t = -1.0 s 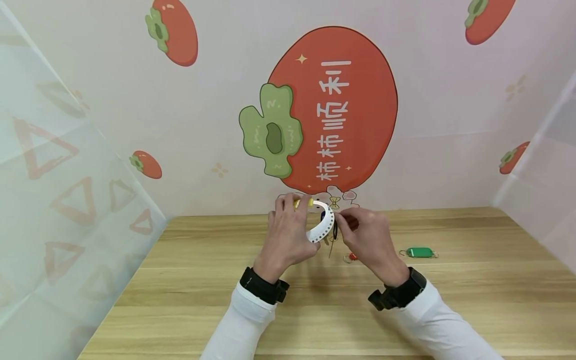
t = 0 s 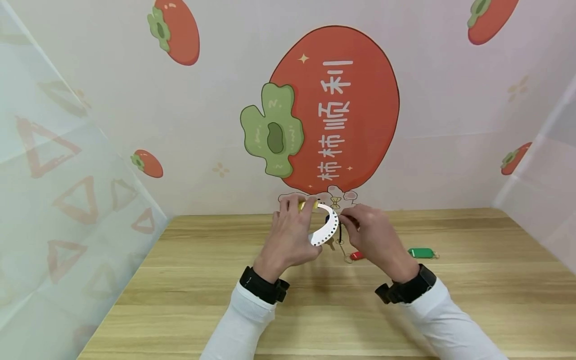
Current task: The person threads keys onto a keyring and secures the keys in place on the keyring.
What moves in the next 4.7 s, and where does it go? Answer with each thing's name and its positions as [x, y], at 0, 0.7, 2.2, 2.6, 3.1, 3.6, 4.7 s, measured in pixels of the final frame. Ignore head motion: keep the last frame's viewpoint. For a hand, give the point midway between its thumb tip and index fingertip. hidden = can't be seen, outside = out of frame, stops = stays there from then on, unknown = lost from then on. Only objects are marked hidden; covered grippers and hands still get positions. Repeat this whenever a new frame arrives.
key with black tag: [340, 237] [338, 236] [337, 237] [339, 236] [338, 235] [334, 237] [328, 235]
right hand: [336, 221] [336, 216] [336, 219] [334, 216] [335, 216] [335, 220] [344, 246]

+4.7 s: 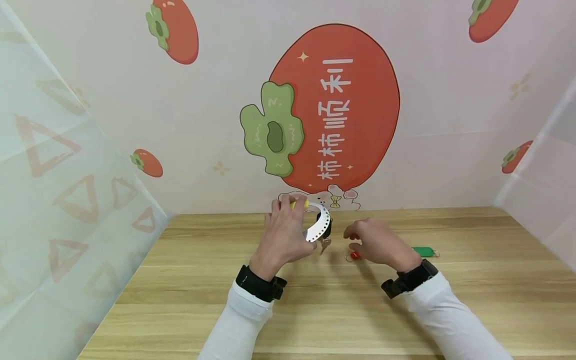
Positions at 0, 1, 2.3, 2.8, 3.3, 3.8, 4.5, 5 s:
key with red tag: [356, 255] [350, 256] [356, 247] [356, 236] [355, 232] [354, 228] [357, 228] [360, 223]
right hand: [344, 245] [348, 261] [352, 234] [352, 217] [352, 213] [352, 208] [353, 206] [359, 203]

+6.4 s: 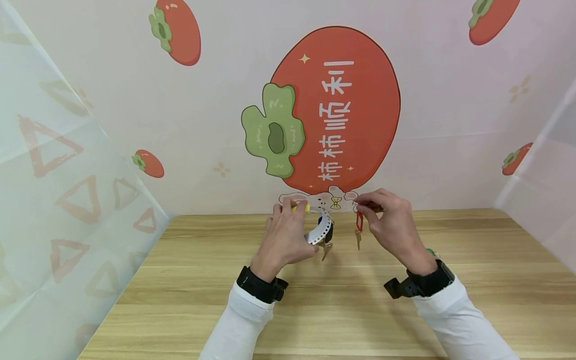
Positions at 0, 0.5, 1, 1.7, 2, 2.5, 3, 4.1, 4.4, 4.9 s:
key with red tag: [359, 228] [357, 225] [355, 230] [342, 245] [341, 246] [340, 247] [339, 249] stops
right hand: [355, 205] [356, 206] [354, 210] [341, 227] [339, 230] [339, 231] [339, 230] [336, 234] stops

